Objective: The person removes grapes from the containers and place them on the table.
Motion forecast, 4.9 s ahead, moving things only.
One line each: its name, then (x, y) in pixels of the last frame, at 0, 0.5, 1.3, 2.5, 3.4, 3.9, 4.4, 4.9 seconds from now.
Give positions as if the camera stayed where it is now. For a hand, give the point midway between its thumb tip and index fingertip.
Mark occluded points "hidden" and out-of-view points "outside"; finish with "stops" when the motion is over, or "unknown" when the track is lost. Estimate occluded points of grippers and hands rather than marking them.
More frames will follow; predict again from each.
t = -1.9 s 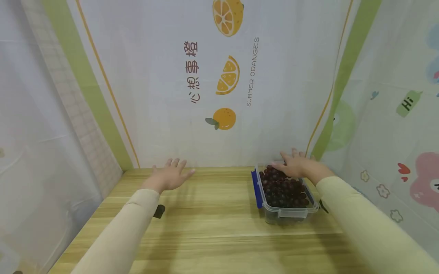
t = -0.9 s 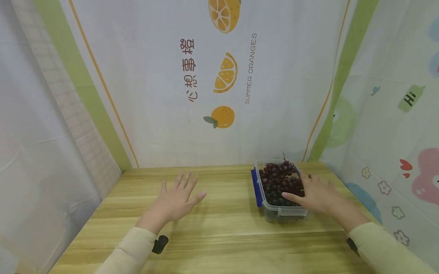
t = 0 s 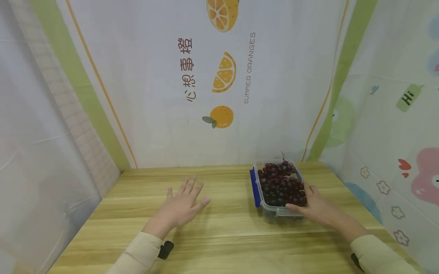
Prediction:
clear plastic container with blue clips: (281, 193) (274, 195) (270, 198) stops
bunch of black grapes: (274, 196) (267, 199) (264, 203) (265, 203) (262, 207) (260, 202) (255, 186) (241, 168)
bunch of red grapes: (292, 192) (287, 195) (283, 196) stops
left hand: (202, 191) (214, 193) (259, 193) (267, 201) (266, 205) (267, 192) (263, 170) (243, 154)
right hand: (294, 193) (288, 195) (283, 198) stops

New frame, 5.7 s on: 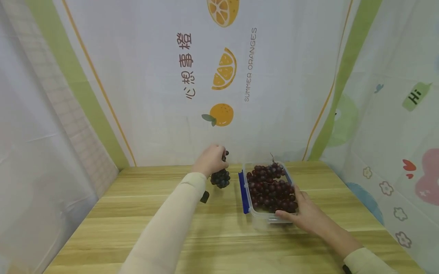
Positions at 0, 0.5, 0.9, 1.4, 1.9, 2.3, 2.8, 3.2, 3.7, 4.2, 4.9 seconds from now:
bunch of black grapes: (221, 174) (221, 184) (219, 184) (218, 184) (216, 182) (209, 182) stops
left hand: (222, 163) (223, 170) (224, 178) (218, 184) (215, 182) (215, 180) (242, 172) (268, 175) (284, 185) stops

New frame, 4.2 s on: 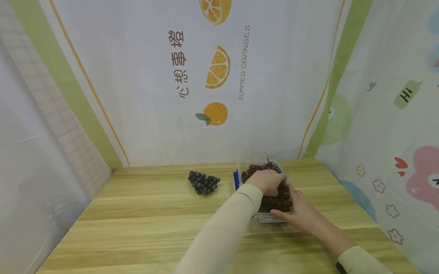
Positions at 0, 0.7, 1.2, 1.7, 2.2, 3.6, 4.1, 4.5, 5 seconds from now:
bunch of red grapes: (279, 196) (278, 197) (276, 192) (271, 177) (258, 161) (185, 152) (163, 158) (154, 166) (154, 180)
left hand: (279, 187) (278, 187) (277, 179) (269, 162) (252, 143) (176, 139) (154, 146) (145, 155) (142, 171)

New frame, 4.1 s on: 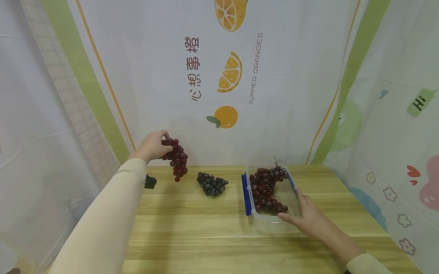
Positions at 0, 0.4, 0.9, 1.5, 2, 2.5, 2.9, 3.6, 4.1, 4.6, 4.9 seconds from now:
bunch of red grapes: (176, 158) (167, 165) (166, 179) (166, 183) (165, 185) (161, 183) stops
left hand: (167, 146) (158, 154) (154, 170) (155, 176) (177, 182) (161, 181) (165, 177) (201, 162) (243, 160) (269, 174) (269, 184)

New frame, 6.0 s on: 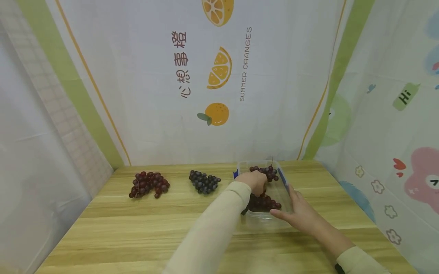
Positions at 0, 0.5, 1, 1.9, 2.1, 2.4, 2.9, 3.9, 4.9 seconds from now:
bunch of red grapes: (261, 200) (260, 199) (260, 196) (257, 175) (253, 170) (247, 162) (227, 160) (208, 172) (176, 192)
left hand: (258, 195) (255, 192) (262, 183) (258, 155) (256, 150) (250, 145) (230, 141) (210, 155) (179, 175)

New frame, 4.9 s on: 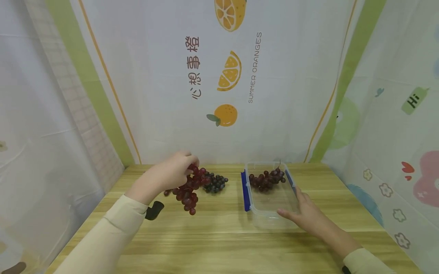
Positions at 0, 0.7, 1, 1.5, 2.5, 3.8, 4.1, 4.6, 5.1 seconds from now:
bunch of red grapes: (188, 187) (165, 198) (148, 204) (143, 212) (142, 213) (137, 216) stops
left hand: (190, 172) (165, 185) (149, 193) (144, 208) (153, 212) (137, 213) (139, 213) (146, 204) (142, 211)

